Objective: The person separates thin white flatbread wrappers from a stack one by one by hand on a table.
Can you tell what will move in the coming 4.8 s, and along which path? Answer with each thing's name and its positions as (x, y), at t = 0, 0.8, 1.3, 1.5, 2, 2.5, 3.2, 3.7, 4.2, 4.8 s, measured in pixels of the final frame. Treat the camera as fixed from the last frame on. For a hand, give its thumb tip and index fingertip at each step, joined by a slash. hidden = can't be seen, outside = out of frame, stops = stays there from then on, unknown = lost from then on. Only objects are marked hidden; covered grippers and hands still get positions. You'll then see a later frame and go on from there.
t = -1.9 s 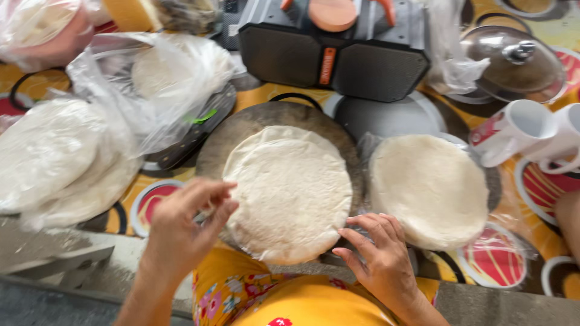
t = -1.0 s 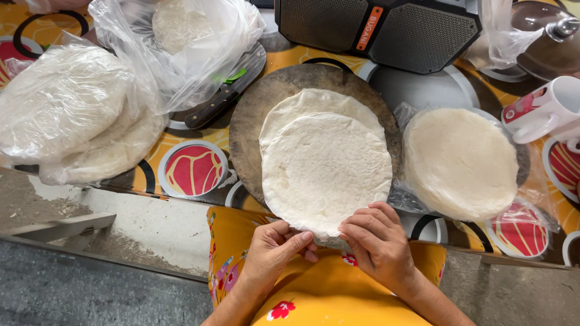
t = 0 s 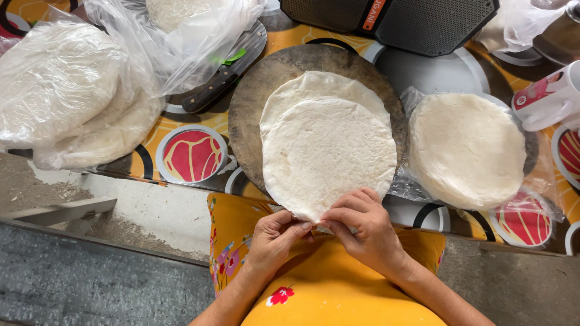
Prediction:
thin white flatbread wrapper: (329, 160) (327, 159) (331, 159) (330, 157) (329, 154) (331, 154) (330, 156) (341, 153) stops
left hand: (307, 225)/(312, 222) (317, 222)/(318, 222) (314, 223)/(314, 225) (312, 221)/(313, 226) (293, 198)/(294, 201) (293, 196)/(285, 211) (293, 206)/(277, 207) (334, 212)/(340, 196) (351, 213)/(344, 190) (363, 192)/(362, 188)
right hand: (324, 223)/(326, 219) (327, 209)/(329, 206) (318, 211)/(323, 205) (327, 190)/(330, 188) (318, 200)/(322, 195) (300, 202)/(297, 187) (317, 210)/(322, 189) (362, 208)/(384, 194) (382, 193)/(382, 191) (387, 190)/(388, 184)

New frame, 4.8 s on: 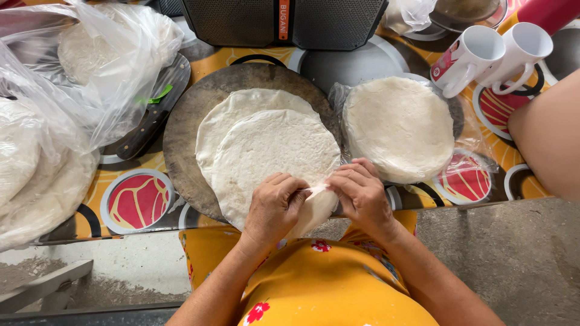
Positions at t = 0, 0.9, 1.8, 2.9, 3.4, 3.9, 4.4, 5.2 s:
thin white flatbread wrapper: (275, 160) (269, 160) (249, 168) (251, 169) stops
stack of white flatbread wrappers: (276, 175) (271, 176) (250, 184) (251, 184) (251, 188) (255, 188) stops
left hand: (308, 192)/(306, 189) (303, 194)/(305, 186) (279, 212)/(274, 203) (277, 207)/(277, 201) (296, 207)/(291, 201) (291, 206)/(289, 203) (296, 207)/(296, 193) (293, 205)/(295, 196)
right hand: (331, 185)/(329, 179) (321, 192)/(318, 163) (287, 203)/(283, 195) (308, 201)/(303, 190) (300, 199)/(299, 194) (307, 213)/(313, 197) (321, 190)/(314, 185) (314, 184)/(311, 179)

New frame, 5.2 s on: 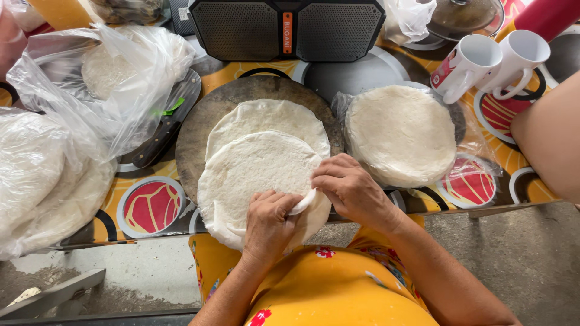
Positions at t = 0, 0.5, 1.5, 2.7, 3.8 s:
thin white flatbread wrapper: (261, 177) (261, 178) (268, 166) (261, 163) (260, 157)
stack of white flatbread wrappers: (264, 195) (266, 198) (266, 181) stops
left hand: (300, 209)/(301, 200) (284, 213)/(282, 203) (282, 209)/(287, 198) (292, 184)/(282, 186) (279, 171)/(274, 172)
right hand: (320, 188)/(317, 183) (311, 181)/(307, 176) (312, 206)/(310, 193) (305, 178)/(306, 171) (307, 180)/(305, 167)

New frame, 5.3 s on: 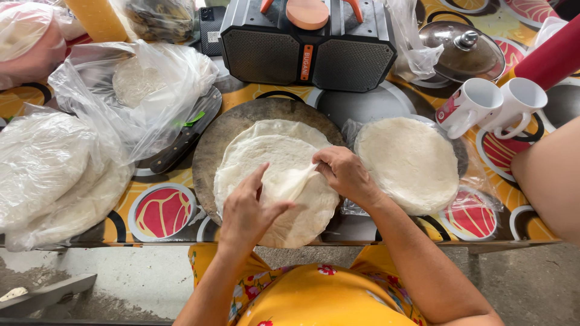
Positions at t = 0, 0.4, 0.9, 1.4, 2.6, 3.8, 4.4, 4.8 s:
thin white flatbread wrapper: (276, 172) (275, 174) (274, 173) (271, 171) (282, 154) (276, 153) (268, 151) (266, 150)
left hand: (294, 205)/(265, 166) (269, 201)/(263, 202) (260, 187)/(255, 188) (252, 221)/(242, 218) (266, 195)/(251, 170) (255, 179)/(217, 142) (247, 178)/(209, 141) (245, 178)/(208, 141)
right hand: (317, 166)/(315, 160) (318, 184)/(311, 166) (315, 161)/(313, 157) (260, 199)/(258, 196) (310, 138)/(303, 137) (250, 168)/(253, 154) (253, 150)/(252, 152) (240, 163)/(239, 157)

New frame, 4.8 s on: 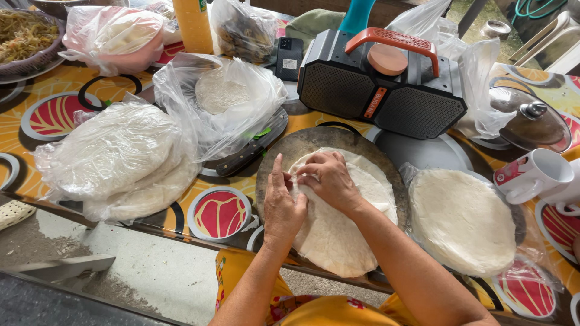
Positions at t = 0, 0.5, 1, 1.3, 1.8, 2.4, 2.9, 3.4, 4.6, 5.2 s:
thin white flatbread wrapper: (324, 174) (321, 172) (319, 172) (312, 170) (317, 171) stops
left hand: (301, 196)/(276, 155) (301, 196)/(274, 155) (300, 196)/(274, 154) (299, 195)/(275, 154) (303, 195)/(289, 158) (307, 199)/(290, 157) (304, 199)/(280, 155) (307, 200)/(291, 155) (310, 190)/(309, 177) (310, 197)/(312, 177)
right hand: (298, 181)/(298, 175) (303, 167)/(305, 168) (296, 173)/(298, 172) (306, 188)/(310, 169) (306, 169)/(305, 163) (305, 165)/(309, 163) (303, 177)/(305, 167) (317, 154)/(319, 155) (320, 166)/(321, 164) (322, 174)/(325, 173)

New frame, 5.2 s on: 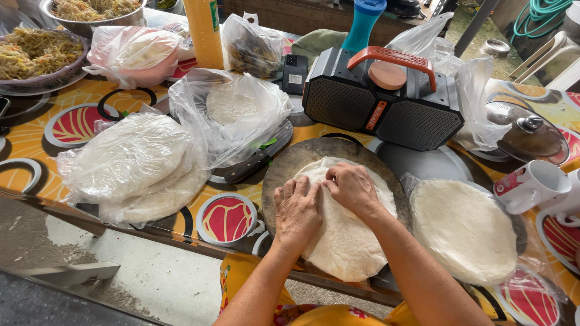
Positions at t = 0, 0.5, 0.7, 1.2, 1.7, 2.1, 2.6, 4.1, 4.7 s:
thin white flatbread wrapper: (324, 176) (327, 179) (329, 181) (343, 184) (346, 180) (356, 180) (357, 178) (317, 156) (316, 149)
left hand: (314, 202)/(316, 182) (313, 205)/(315, 184) (316, 198)/(314, 183) (334, 208)/(333, 198) (333, 208)/(331, 200) (359, 201)/(363, 162) (350, 169)/(347, 168) (316, 129)/(312, 133) (313, 134)/(308, 134)
right hand: (325, 180)/(329, 179) (333, 175)/(336, 173) (337, 181)/(348, 159) (351, 208)/(357, 202) (355, 174)/(358, 171) (370, 184)/(376, 176) (369, 216)/(376, 206) (321, 173)/(321, 173) (326, 142)/(325, 142)

